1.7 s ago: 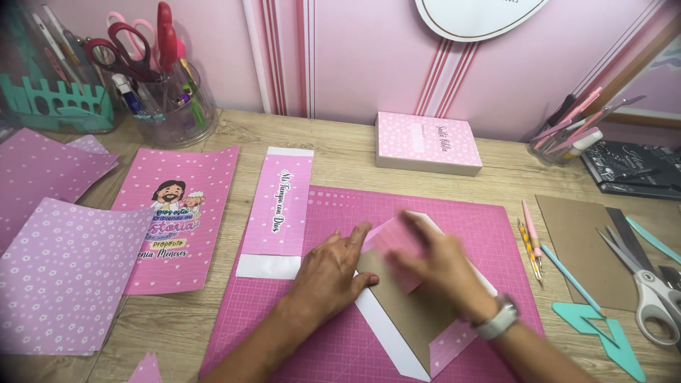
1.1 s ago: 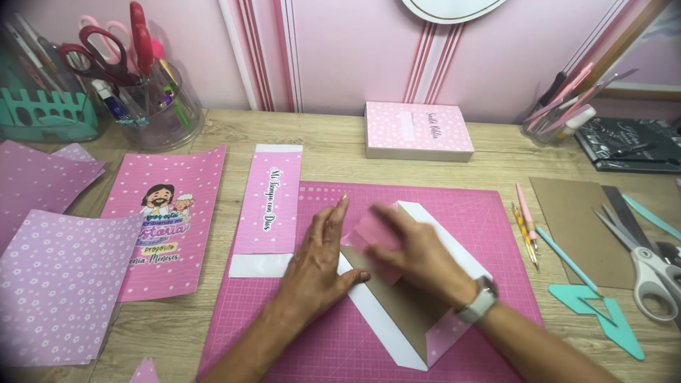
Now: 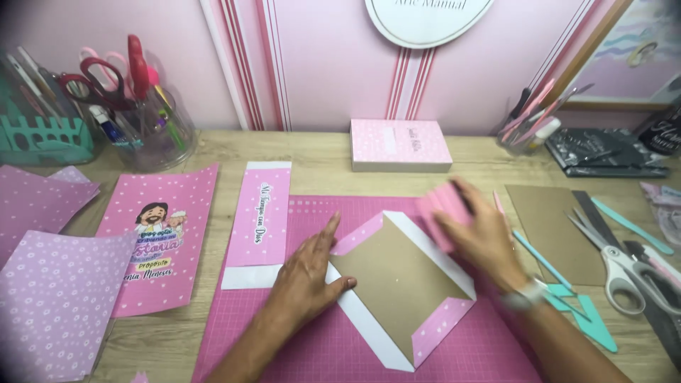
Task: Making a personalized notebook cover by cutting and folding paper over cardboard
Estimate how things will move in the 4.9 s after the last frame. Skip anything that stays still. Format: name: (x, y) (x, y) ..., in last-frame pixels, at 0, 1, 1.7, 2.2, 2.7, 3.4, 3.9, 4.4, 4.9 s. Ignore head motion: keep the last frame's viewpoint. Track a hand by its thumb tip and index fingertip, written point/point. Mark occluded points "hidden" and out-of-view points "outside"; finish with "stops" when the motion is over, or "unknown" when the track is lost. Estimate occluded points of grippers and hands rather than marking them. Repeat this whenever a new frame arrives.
cardboard panel wrapped in pink dotted paper: (399, 285) (398, 292) (389, 277) (417, 348) (384, 281) (384, 274) (378, 271) (372, 254) (370, 252)
pink squeegee with black edge: (445, 214) (490, 237) (490, 237) (490, 237) (490, 237) (490, 237) (490, 237) (487, 233) (417, 278)
left hand: (353, 283)/(336, 210) (328, 231)/(332, 229) (316, 292)/(321, 268) (311, 341)/(322, 320) (352, 329)/(339, 258) (372, 312)/(367, 291) (328, 322)/(353, 290) (360, 327)/(355, 275) (355, 346)/(372, 322)
right hand: (438, 215)/(453, 179) (498, 353)/(491, 311) (454, 290)/(453, 283) (483, 367)/(463, 328) (434, 321)/(436, 287) (356, 370)/(374, 314) (451, 348)/(447, 301) (471, 249)/(490, 205) (408, 291)/(415, 232)

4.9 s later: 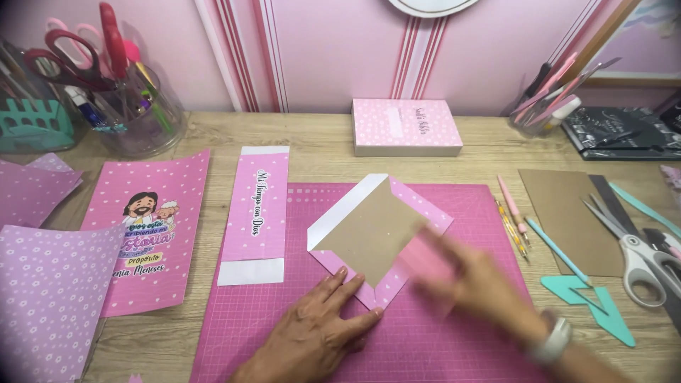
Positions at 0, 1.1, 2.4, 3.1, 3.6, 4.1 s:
pink squeegee with black edge: (429, 268) (488, 219) (417, 322) (422, 311) (426, 277) (486, 220)
left hand: (364, 339)/(381, 313) (372, 331)/(380, 307) (364, 325)/(373, 298) (365, 326)/(377, 299) (366, 336)/(378, 299) (361, 331)/(373, 293)
right hand: (419, 281)/(426, 219) (474, 225)/(488, 177) (415, 342)/(400, 285) (404, 316)/(400, 266) (409, 283)/(407, 238) (474, 220)/(485, 187)

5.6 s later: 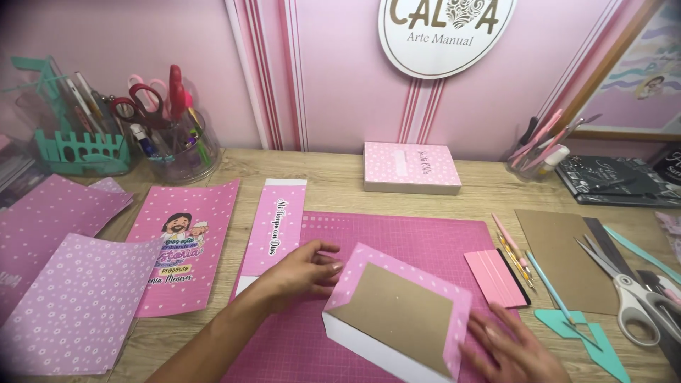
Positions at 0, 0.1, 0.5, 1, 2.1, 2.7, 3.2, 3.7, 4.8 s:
cardboard panel wrapped in pink dotted paper: (399, 313) (396, 302) (391, 287) (393, 308) (387, 282) (386, 284) (387, 281) (386, 281) (385, 272)
pink squeegee with black edge: (497, 278) (497, 278) (497, 278) (497, 278) (497, 278) (497, 278) (497, 278) (497, 278) (477, 267)
left hand: (338, 265)/(341, 252) (333, 270)/(334, 254) (334, 289)/(329, 271) (327, 317)/(326, 276) (377, 314)/(367, 297) (352, 311)/(364, 290) (331, 359)/(334, 320) (322, 336)/(327, 318) (351, 339)/(364, 333)
right hand: (502, 335)/(474, 316) (480, 312)/(477, 281) (448, 280)/(449, 268) (470, 319)/(467, 297) (398, 365)/(391, 325) (408, 382)/(405, 312) (434, 364)/(435, 307) (373, 360)/(376, 304) (464, 283)/(480, 234)

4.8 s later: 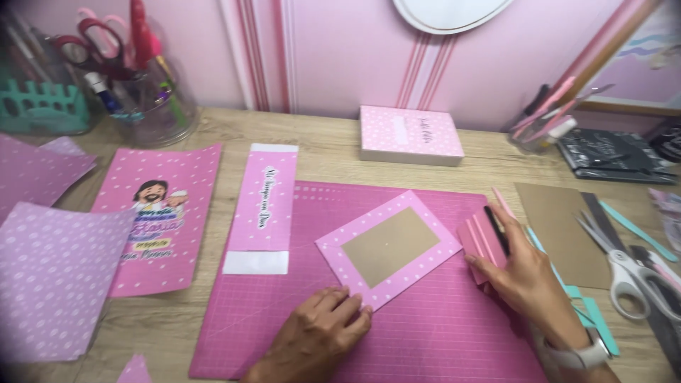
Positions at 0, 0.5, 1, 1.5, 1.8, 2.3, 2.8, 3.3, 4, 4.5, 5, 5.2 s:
pink squeegee with black edge: (484, 244) (414, 290) (408, 295) (496, 257) (501, 248) (495, 253) (486, 255) (395, 325) (404, 319) (433, 279) (497, 244) (439, 234)
left hand: (352, 318)/(366, 312) (355, 332)/(367, 319) (360, 315)/(369, 315) (365, 319)/(371, 305) (364, 324)/(365, 298) (362, 322)/(365, 319) (347, 326)/(366, 314) (336, 312)/(364, 295) (340, 311)/(366, 292) (349, 332)/(368, 315) (345, 328)/(363, 314) (330, 287)/(327, 250)
right hand: (470, 260)/(488, 209) (405, 314)/(411, 259) (401, 310)/(411, 257) (484, 265)/(502, 233) (496, 263)/(499, 219) (486, 267)/(484, 236) (478, 265)/(484, 211) (388, 341)/(383, 276) (393, 328)/(397, 264) (418, 291)/(428, 238) (481, 250)/(497, 207) (430, 251)/(434, 201)

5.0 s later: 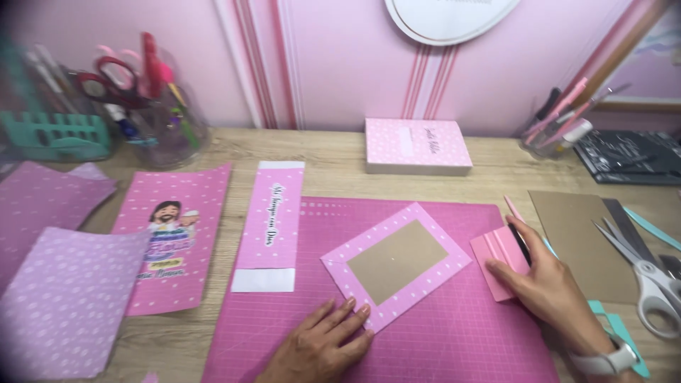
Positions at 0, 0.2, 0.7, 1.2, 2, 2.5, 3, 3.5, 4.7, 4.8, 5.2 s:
cardboard panel wrapped in pink dotted paper: (396, 265) (389, 265) (393, 263) (393, 262) (394, 264) (388, 264) (393, 269) (439, 222) (374, 251) (386, 254) (425, 178)
pink squeegee with black edge: (502, 260) (439, 249) (352, 264) (360, 274) (443, 222) (581, 227) (584, 250) stops
left hand: (350, 345)/(367, 332) (335, 303)/(331, 266) (338, 296)/(324, 257) (344, 292)/(335, 260) (342, 296)/(339, 264) (344, 309)/(325, 263) (367, 324)/(338, 250) (350, 279)/(339, 233) (339, 225)/(314, 197) (332, 224)/(313, 199) (369, 178)/(364, 162)
right hand: (488, 265)/(505, 219) (434, 267)/(437, 215) (359, 258)/(343, 253) (368, 266)/(354, 255) (437, 229)/(448, 193) (568, 234)/(598, 192) (453, 243)/(449, 218) (481, 238)/(475, 248) (426, 290)/(421, 264) (447, 275)/(437, 253) (479, 166)/(482, 161)

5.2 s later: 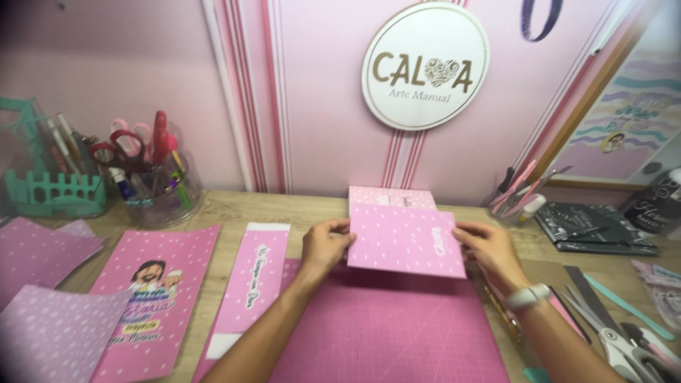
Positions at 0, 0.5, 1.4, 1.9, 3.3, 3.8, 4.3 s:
cardboard panel wrapped in pink dotted paper: (404, 242) (395, 221) (400, 224) (375, 285) (389, 217) stops
pink squeegee with black edge: (567, 317) (567, 317) (567, 317) (567, 317) (567, 317) (567, 317) (547, 304)
pink sheet with Jesus and lamb illustration: (154, 300) (154, 300) (154, 300) (154, 300) (192, 290) (349, 363) (359, 374)
left hand: (353, 240)/(349, 225) (353, 218)/(347, 207) (361, 217)/(356, 207) (309, 250)/(305, 226) (145, 334)/(171, 303) unknown
right hand: (452, 231)/(455, 226) (436, 219)/(439, 212) (431, 213)/(441, 206) (416, 283)/(409, 275) (461, 369)/(454, 355) (584, 317)/(581, 302) (536, 314)/(565, 288)

